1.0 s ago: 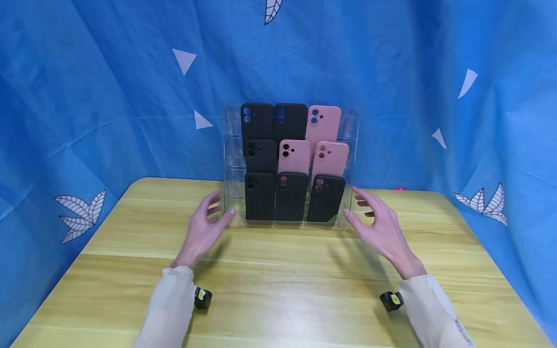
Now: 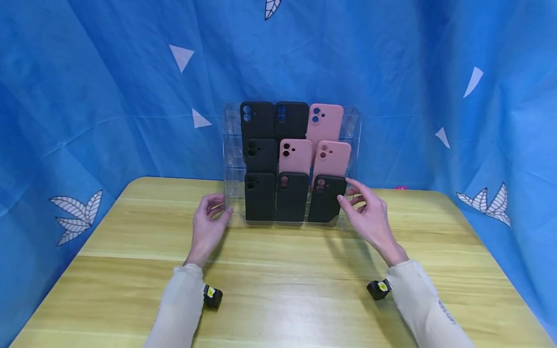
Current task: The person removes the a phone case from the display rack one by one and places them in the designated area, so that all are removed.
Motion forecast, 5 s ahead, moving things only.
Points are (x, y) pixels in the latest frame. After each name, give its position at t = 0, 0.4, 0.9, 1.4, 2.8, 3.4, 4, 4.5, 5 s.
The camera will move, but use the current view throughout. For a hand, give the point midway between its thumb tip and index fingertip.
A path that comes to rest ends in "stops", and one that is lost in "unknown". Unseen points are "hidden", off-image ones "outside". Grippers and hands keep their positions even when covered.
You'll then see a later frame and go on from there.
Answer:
black phone case: (326, 199) (326, 201) (323, 203) (321, 201) (316, 219) (305, 232) (291, 242) (284, 247) (280, 252)
right hand: (343, 188) (341, 191) (338, 193) (336, 187) (332, 197) (319, 208) (304, 216) (295, 221) (289, 227)

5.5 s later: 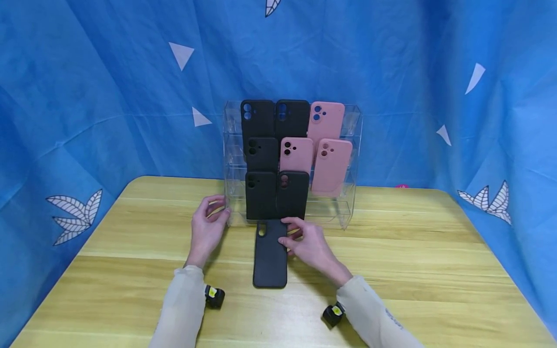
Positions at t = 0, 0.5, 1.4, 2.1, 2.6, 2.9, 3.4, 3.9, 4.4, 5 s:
black phone case: (271, 254) (262, 256) (256, 257) stops
right hand: (281, 230) (273, 233) (269, 235) (280, 217) (293, 201) (302, 193) (307, 185) stops

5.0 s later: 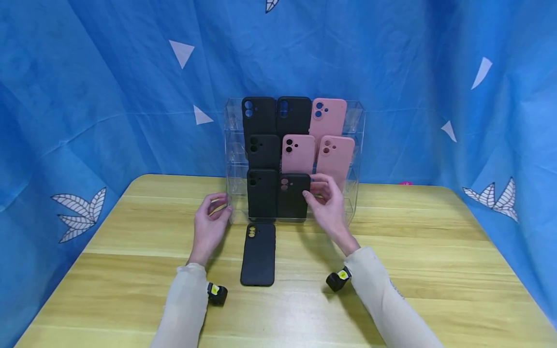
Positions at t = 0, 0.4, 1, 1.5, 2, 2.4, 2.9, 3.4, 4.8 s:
black phone case: (293, 195) (293, 195) (296, 192) (293, 205) (295, 215) (295, 227) (296, 236) (298, 247) (288, 254)
right hand: (309, 184) (308, 184) (311, 177) (309, 181) (310, 191) (309, 201) (306, 210) (304, 220) (298, 230)

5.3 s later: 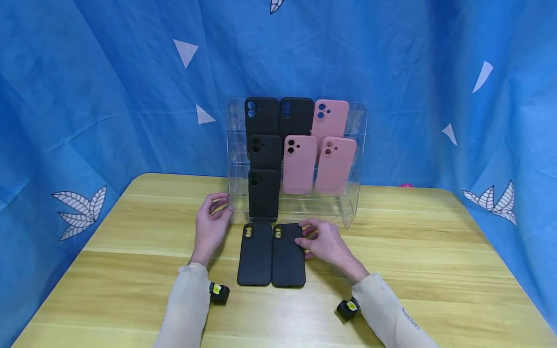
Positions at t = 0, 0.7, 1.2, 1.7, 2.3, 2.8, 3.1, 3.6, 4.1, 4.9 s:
black phone case: (264, 193) (264, 193) (264, 193) (264, 193) (264, 193) (263, 194) (263, 193) (273, 183) (276, 191) (286, 209)
right hand: (297, 233) (299, 228) (294, 212) (285, 201) (278, 199) (276, 200) (278, 197) (287, 189) (292, 196) (301, 208)

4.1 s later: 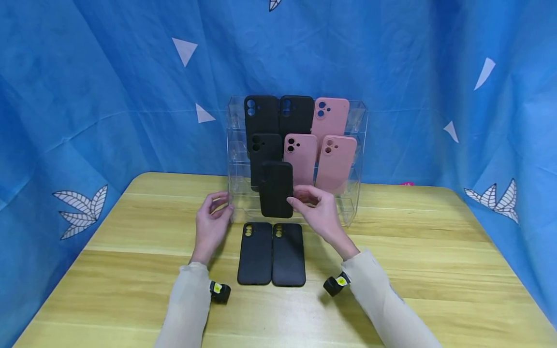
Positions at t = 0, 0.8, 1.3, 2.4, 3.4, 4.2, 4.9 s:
black phone case: (276, 189) (286, 207) (294, 215) (315, 233) (326, 251) (322, 254) (320, 255)
right hand: (292, 195) (301, 206) (309, 208) (327, 225) (338, 241) (333, 246) (334, 244)

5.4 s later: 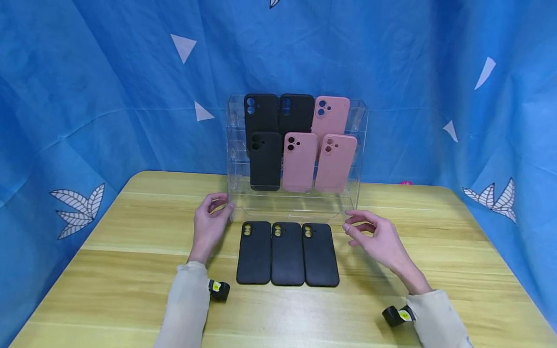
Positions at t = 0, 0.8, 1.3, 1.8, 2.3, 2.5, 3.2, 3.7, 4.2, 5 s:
pink phone case: (336, 162) (336, 162) (336, 162) (333, 164) (331, 166) (329, 164) (330, 155) (335, 151) (338, 166) (338, 201)
right hand: (345, 220) (353, 179) (350, 166) (346, 164) (343, 163) (342, 161) (345, 151) (350, 148) (352, 165) (354, 185)

